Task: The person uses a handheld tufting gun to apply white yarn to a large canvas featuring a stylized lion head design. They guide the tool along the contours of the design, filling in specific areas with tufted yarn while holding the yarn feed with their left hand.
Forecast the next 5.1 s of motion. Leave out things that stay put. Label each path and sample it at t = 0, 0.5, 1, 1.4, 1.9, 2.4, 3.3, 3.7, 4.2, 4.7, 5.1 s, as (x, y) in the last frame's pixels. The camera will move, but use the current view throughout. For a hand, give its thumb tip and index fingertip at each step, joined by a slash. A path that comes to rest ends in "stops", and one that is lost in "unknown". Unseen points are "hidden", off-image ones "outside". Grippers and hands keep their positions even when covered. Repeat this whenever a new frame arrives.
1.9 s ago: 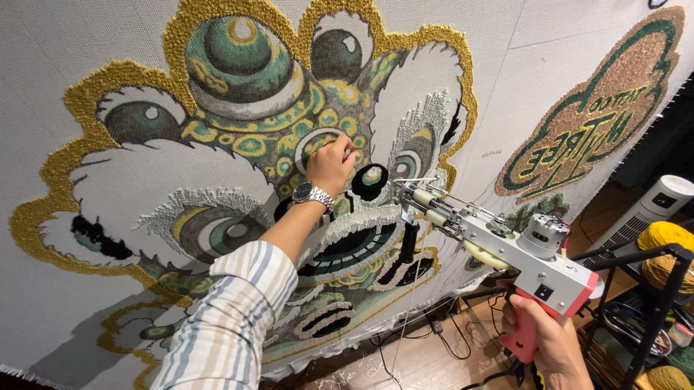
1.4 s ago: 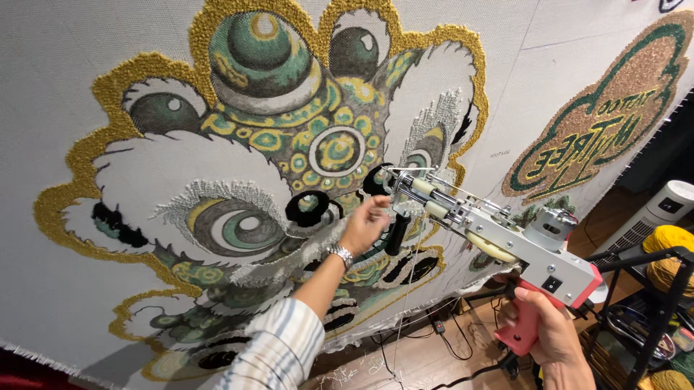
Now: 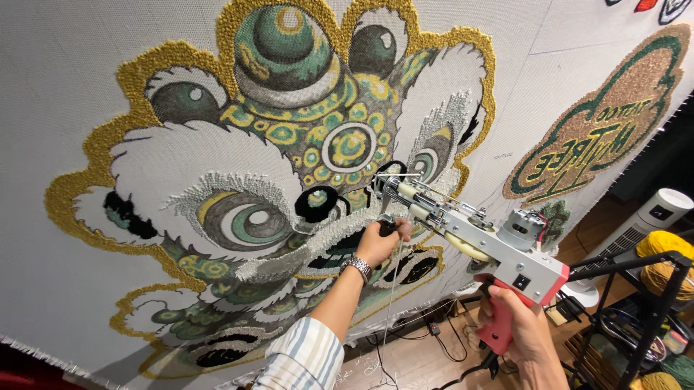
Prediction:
white and pink tufting gun: (488, 242) (483, 236) (478, 231) (466, 223) (437, 222) (428, 220) (450, 225) (482, 226) (503, 230) (527, 237) (517, 241)
left hand: (406, 227)/(408, 229) (403, 226)/(401, 229) (402, 222)/(400, 227) (401, 213)/(397, 219) (390, 203)/(380, 214) (384, 194)/(382, 196) (401, 205)/(393, 207) (406, 209)/(408, 219) (418, 204)/(415, 212) (372, 166)/(360, 174) (375, 180)/(374, 188)
right hand: (494, 289)/(479, 279) (487, 278)/(475, 272) (482, 273)/(471, 266) (469, 263)/(472, 260) (433, 262)/(437, 253) (426, 261)/(431, 247) (453, 270)/(459, 261) (490, 270)/(491, 259) (511, 276)/(512, 253) (531, 283)/(525, 264) (528, 288)/(523, 277)

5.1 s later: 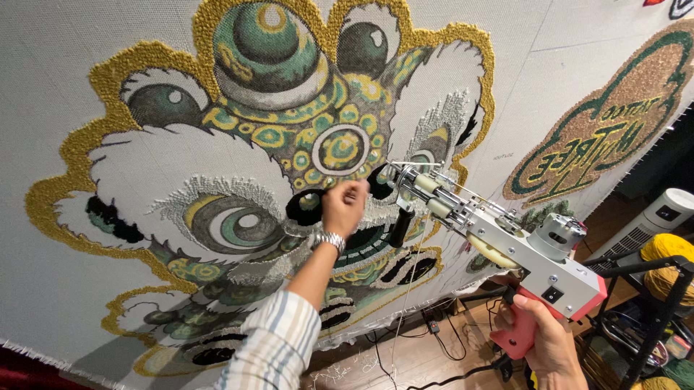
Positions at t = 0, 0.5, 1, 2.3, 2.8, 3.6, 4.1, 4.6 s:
white and pink tufting gun: (510, 245) (481, 250) (471, 251) (435, 237) (415, 230) (387, 222) (388, 221) (412, 226)
left hand: (366, 181)/(366, 190) (397, 232)/(398, 230) (390, 241)/(388, 243) (359, 229)/(359, 234) (356, 221)/(350, 227) (338, 203)/(337, 209) (337, 199)/(335, 205) (358, 215)/(357, 214)
right hand: (519, 293)/(515, 282) (493, 300)/(480, 293) (480, 301)/(459, 289) (441, 284)/(430, 277) (418, 278)/(412, 270) (372, 267)/(376, 268) (378, 265)/(382, 269) (416, 277)/(408, 266)

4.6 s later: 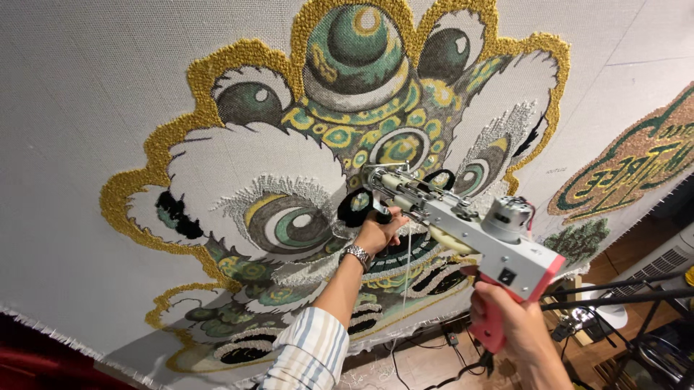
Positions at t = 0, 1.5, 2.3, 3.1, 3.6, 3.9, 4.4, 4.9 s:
white and pink tufting gun: (470, 235) (488, 243) (450, 225) (449, 228) (451, 227) (476, 230) (511, 243) (503, 242)
left hand: (407, 219)/(404, 219) (416, 231)/(414, 234) (396, 210)/(392, 206) (392, 208)/(388, 205) (393, 208)/(388, 205) (409, 217)/(407, 215) (424, 227)/(422, 229) (417, 229)/(418, 236)
right hand: (482, 288)/(470, 276) (501, 292)/(494, 288) (456, 272)/(447, 265) (451, 273)/(450, 274) (457, 274)/(456, 273) (489, 279)/(482, 275) (526, 296)/(504, 280) (518, 291)/(501, 283)

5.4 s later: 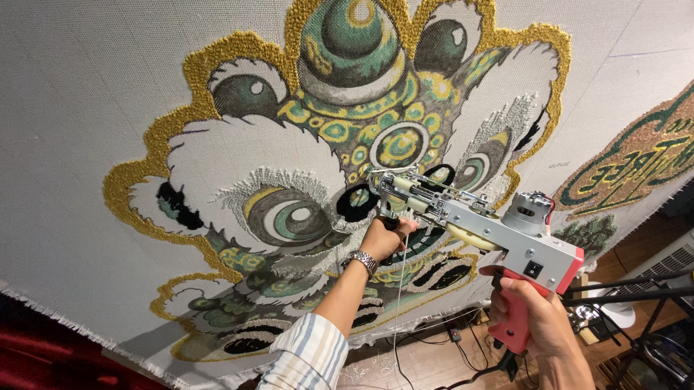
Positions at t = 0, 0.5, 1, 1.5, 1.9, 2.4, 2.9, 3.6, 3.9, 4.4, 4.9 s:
white and pink tufting gun: (494, 233) (456, 221) (452, 222) (456, 223) (498, 230) (539, 237) (557, 247) (538, 250) (530, 247) (525, 252) (513, 249)
left hand: (413, 224)/(415, 228) (398, 206)/(400, 207) (396, 204)/(396, 206) (397, 202)/(395, 197) (415, 216)/(419, 215) (441, 219)/(432, 226) (363, 167)/(353, 172) (352, 159)/(353, 176) (429, 239)/(426, 214) (430, 240)/(427, 242) (421, 235)/(418, 233)
right hand: (507, 281)/(498, 278) (462, 265)/(462, 263) (455, 269)/(455, 270) (461, 271)/(455, 269) (517, 282)/(512, 277) (555, 291)/(528, 276) (571, 301)/(539, 287) (553, 304)/(521, 289) (545, 302)/(510, 290) (540, 305)/(504, 291) (527, 299)/(501, 286)

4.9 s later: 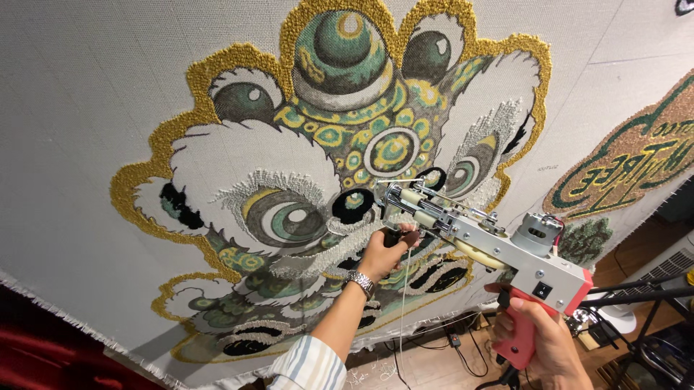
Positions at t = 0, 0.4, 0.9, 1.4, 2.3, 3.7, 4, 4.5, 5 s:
white and pink tufting gun: (502, 251) (492, 243) (488, 241) (481, 238) (490, 243) (439, 228) stops
left hand: (414, 238)/(411, 236) (410, 230)/(409, 234) (405, 229)/(403, 232) (403, 228)/(401, 234) (409, 230)/(405, 234) (387, 211)/(377, 218) (383, 207)/(380, 213) (382, 202)/(379, 217) (383, 203)/(382, 212)
right hand: (514, 301)/(491, 289) (505, 294)/(486, 283) (500, 290)/(481, 281) (493, 287)/(477, 280) (500, 290)/(481, 282) (438, 273)/(437, 268) (437, 271)/(430, 271) (440, 268)/(436, 271) (441, 271)/(440, 273)

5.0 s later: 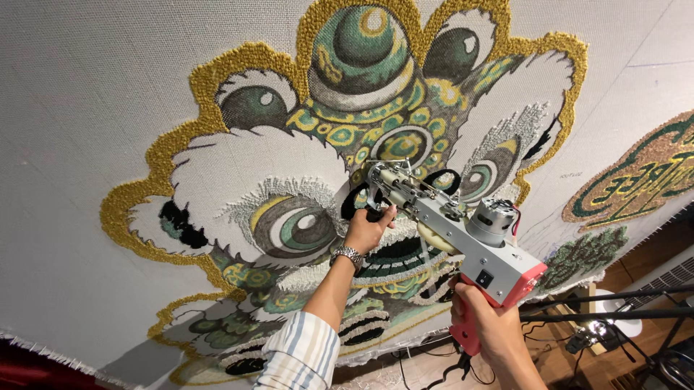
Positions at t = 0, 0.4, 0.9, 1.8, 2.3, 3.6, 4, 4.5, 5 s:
white and pink tufting gun: (459, 238) (465, 240) (533, 251) (564, 266) (561, 269) (535, 284) (538, 291) (543, 294) (526, 267)
left hand: (395, 210)/(393, 219) (404, 216)/(396, 214) (435, 233)/(438, 236) (373, 173)/(365, 170) (369, 170)/(366, 168) (440, 257)/(437, 248) (439, 260)/(433, 261) (442, 264)/(437, 263) (427, 259)/(426, 264)
right hand: (461, 286)/(460, 287) (470, 293)/(461, 283) (552, 302)/(541, 295) (581, 325)/(555, 301) (578, 331)/(541, 310) (556, 342)/(527, 332) (560, 349)/(531, 332) (567, 353)/(541, 336) (557, 337)/(533, 311)

